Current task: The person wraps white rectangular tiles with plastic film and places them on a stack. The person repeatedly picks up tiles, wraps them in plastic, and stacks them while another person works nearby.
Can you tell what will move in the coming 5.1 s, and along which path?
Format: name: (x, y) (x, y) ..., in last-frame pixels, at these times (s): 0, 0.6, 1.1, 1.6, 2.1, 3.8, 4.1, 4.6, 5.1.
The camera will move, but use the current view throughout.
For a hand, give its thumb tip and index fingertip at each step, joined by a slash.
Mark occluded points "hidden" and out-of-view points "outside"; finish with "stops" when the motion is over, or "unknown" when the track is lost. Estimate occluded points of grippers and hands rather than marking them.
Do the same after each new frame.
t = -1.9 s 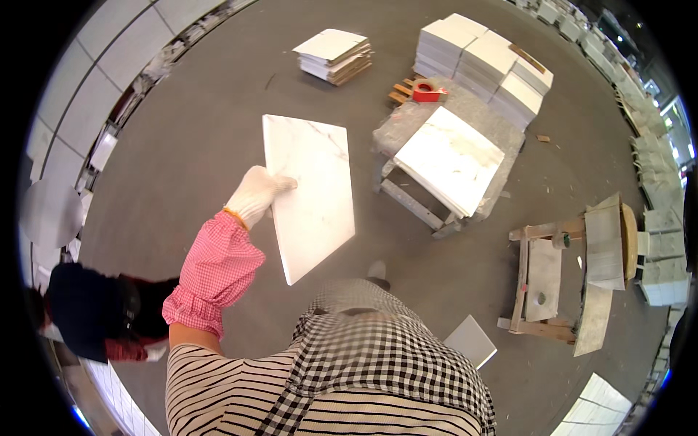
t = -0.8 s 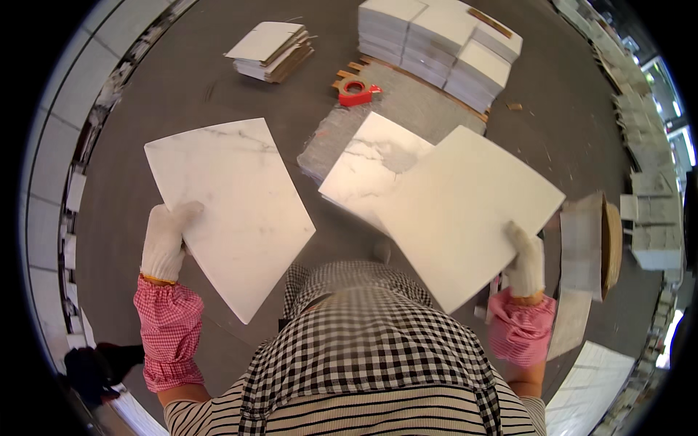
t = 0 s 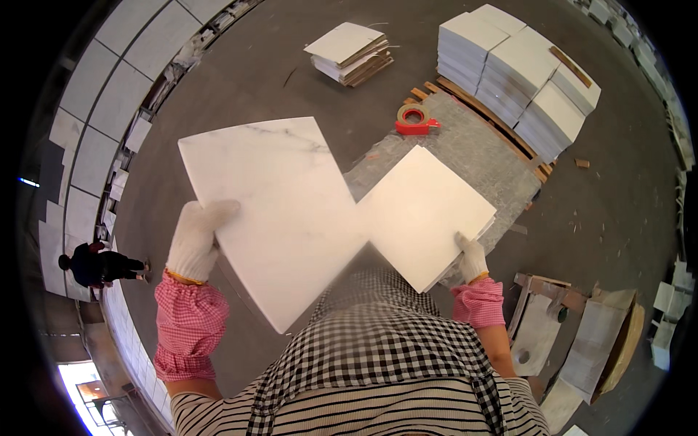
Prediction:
white marble tile with faint gray veins: (277, 213) (420, 205) (419, 216) (419, 217) (418, 219) (417, 211) stops
clear plastic film sheet: hidden hidden hidden hidden hidden hidden (597, 310) (584, 307) (630, 336)
left hand: (232, 206)/(240, 199) (385, 195)/(384, 190) (378, 231)/(385, 236) (373, 240)/(376, 256) (373, 235)/(381, 252) (517, 341)/(511, 335) (539, 351)/(534, 346) (557, 332)/(550, 328) (571, 306)/(564, 303)
right hand: (458, 235)/(454, 230) (482, 246)/(472, 259) (455, 257)/(448, 267) (442, 259)/(440, 266) (435, 291)/(434, 289) (610, 368)/(612, 363) (589, 330)/(592, 328) (576, 327)/(580, 328) (628, 350)/(628, 344)

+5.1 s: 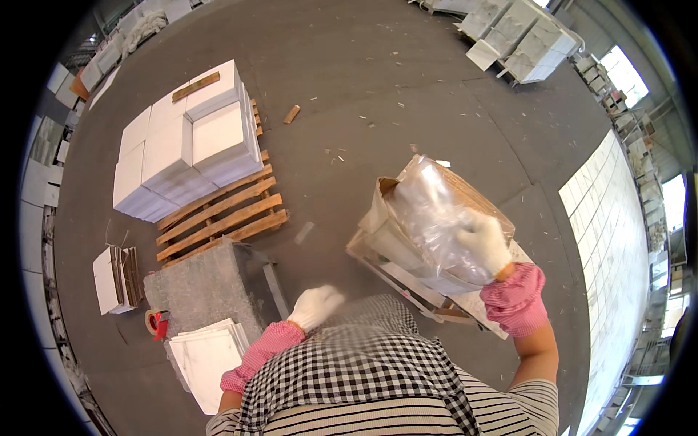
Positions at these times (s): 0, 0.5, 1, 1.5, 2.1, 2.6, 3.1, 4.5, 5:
clear plastic film sheet: (436, 223) (433, 237) (400, 216) (400, 224) (423, 231) (490, 208) (464, 222) (460, 215) (436, 206)
left hand: (341, 296)/(339, 295) (350, 289)/(346, 289) (351, 302)/(347, 302) (356, 295)/(350, 296) (354, 286)/(351, 288) (392, 246)/(386, 234) (447, 217)/(452, 220) (389, 203)/(395, 202) (424, 215)/(428, 214)
right hand: (457, 230)/(453, 220) (461, 240)/(456, 228) (396, 227)/(397, 217) (400, 231)/(402, 228) (429, 251)/(415, 234) (485, 224)/(482, 212) (463, 226)/(457, 217) (515, 192)/(511, 188) (437, 226)/(432, 214)

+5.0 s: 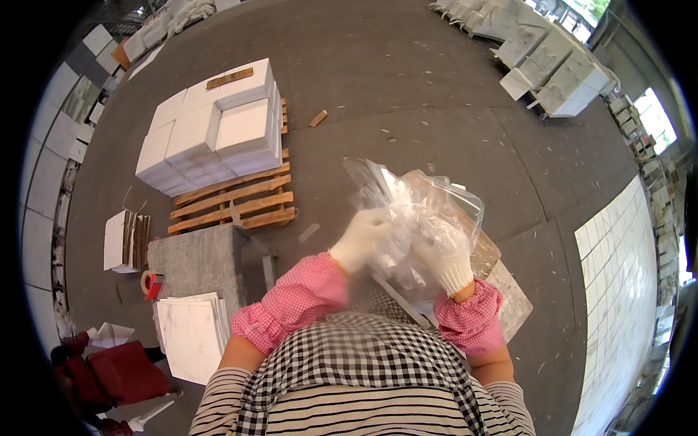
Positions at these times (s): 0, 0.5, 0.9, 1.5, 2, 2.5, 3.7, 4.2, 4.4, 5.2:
clear plastic film sheet: (412, 218) (426, 224) (423, 216) (405, 217) (401, 222) (383, 226) (377, 231) (383, 233) (373, 231) (376, 220)
left hand: (398, 225)/(403, 225) (357, 213)/(360, 216) (389, 226)/(396, 225) (398, 245)/(400, 242) (398, 253)/(405, 250) (392, 236)/(392, 234) (382, 242)/(388, 238) (383, 242)/(385, 241) (375, 229)/(377, 231) (398, 237)/(391, 233)
right hand: (411, 238)/(408, 225) (508, 220)/(510, 216) (429, 234)/(431, 218) (406, 240)/(405, 226) (402, 252)/(405, 241) (416, 275)/(421, 270) (398, 237)/(388, 218) (393, 255)/(391, 248) (404, 254)/(406, 251) (388, 227)/(390, 219)

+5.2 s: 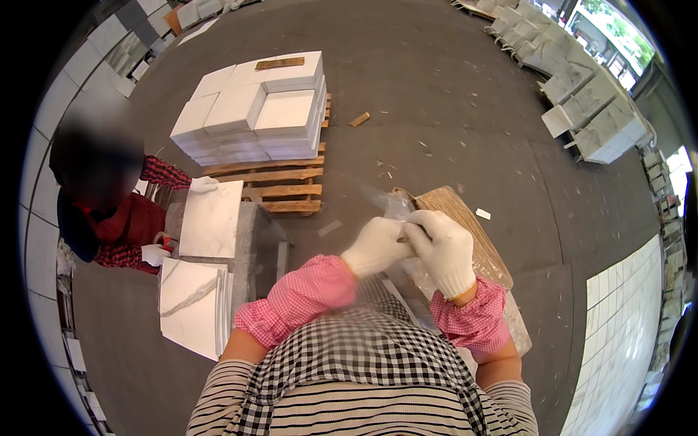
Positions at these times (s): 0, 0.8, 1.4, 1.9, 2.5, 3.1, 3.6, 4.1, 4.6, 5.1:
clear plastic film sheet: (401, 223) (378, 220) (354, 222) (324, 216) (243, 176) (226, 155) (227, 161) (220, 161) (219, 185) (212, 214)
left hand: (418, 245)/(412, 240) (315, 172)/(322, 173) (314, 202)/(317, 181) (258, 207)/(264, 195) (206, 186)/(211, 182) (190, 175)/(196, 174) (192, 168)/(195, 168) (188, 166)/(191, 166) (188, 196)/(192, 197) (181, 234)/(184, 231)
right hand: (412, 231)/(416, 223) (425, 295)/(432, 291) (385, 185)/(393, 149) (344, 159)/(341, 161) (285, 152)/(285, 152) (260, 140)/(262, 142) (260, 153)/(260, 154) (250, 163)/(246, 159) (243, 195)/(239, 191) (228, 223)/(225, 220)

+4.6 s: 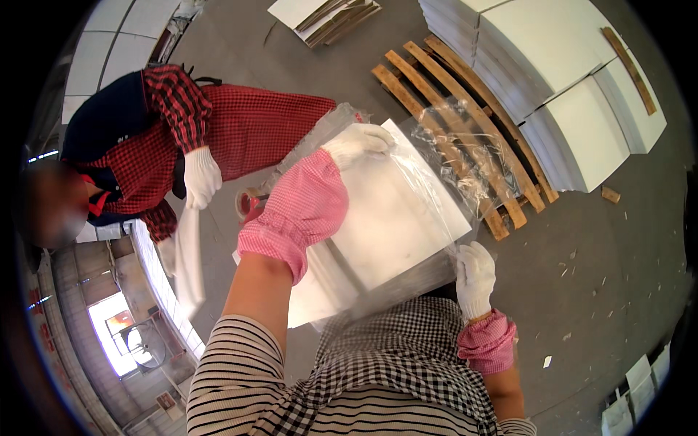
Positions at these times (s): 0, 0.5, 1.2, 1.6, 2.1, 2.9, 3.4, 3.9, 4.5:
clear plastic film sheet: (447, 174) (400, 199) (391, 200) (390, 200) (392, 198) (396, 195) (392, 201) (405, 218) (410, 246)
left hand: (385, 145)/(390, 147) (331, 178)/(339, 178) (311, 189)/(314, 186) (309, 190)/(310, 189) (305, 194)/(304, 191) (343, 199)/(339, 191) (357, 193)/(338, 183) (357, 188)/(326, 177) (361, 192)/(341, 176)
right hand: (459, 260)/(460, 254) (405, 276)/(405, 272) (381, 283)/(378, 268) (370, 283)/(367, 268) (344, 253)/(335, 231) (348, 252)/(351, 232) (446, 223)/(472, 204) (453, 220)/(459, 219) (467, 217)/(478, 203)

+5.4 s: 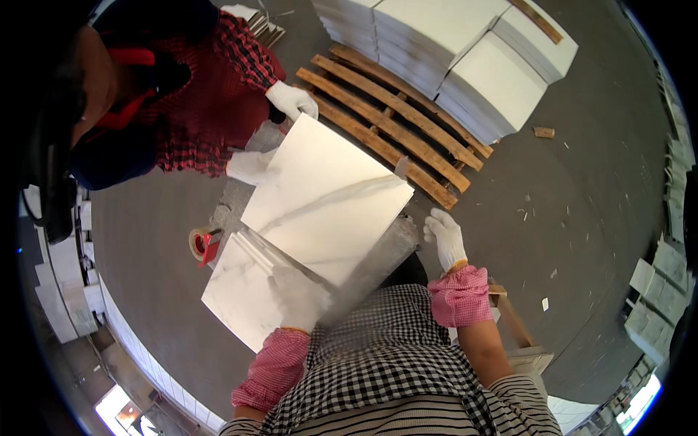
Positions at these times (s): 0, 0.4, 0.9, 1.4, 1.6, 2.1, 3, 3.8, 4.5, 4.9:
clear plastic film sheet: hidden hidden outside (497, 430) outside outside outside (506, 417) (418, 253) (344, 206)
left hand: (317, 283)/(296, 271) (375, 262)/(368, 237) (398, 330)/(400, 315) (467, 420)/(465, 411) outside/(475, 428) outside/(486, 420) (525, 392)/(525, 395) (482, 334)/(481, 320) (348, 206)/(353, 204) (289, 196)/(293, 193)
right hand: (431, 220)/(429, 212) (456, 326)/(461, 314) (509, 413)/(514, 407) outside outside outside outside (468, 431)/(468, 427) (428, 314)/(430, 310) (384, 271)/(389, 269)

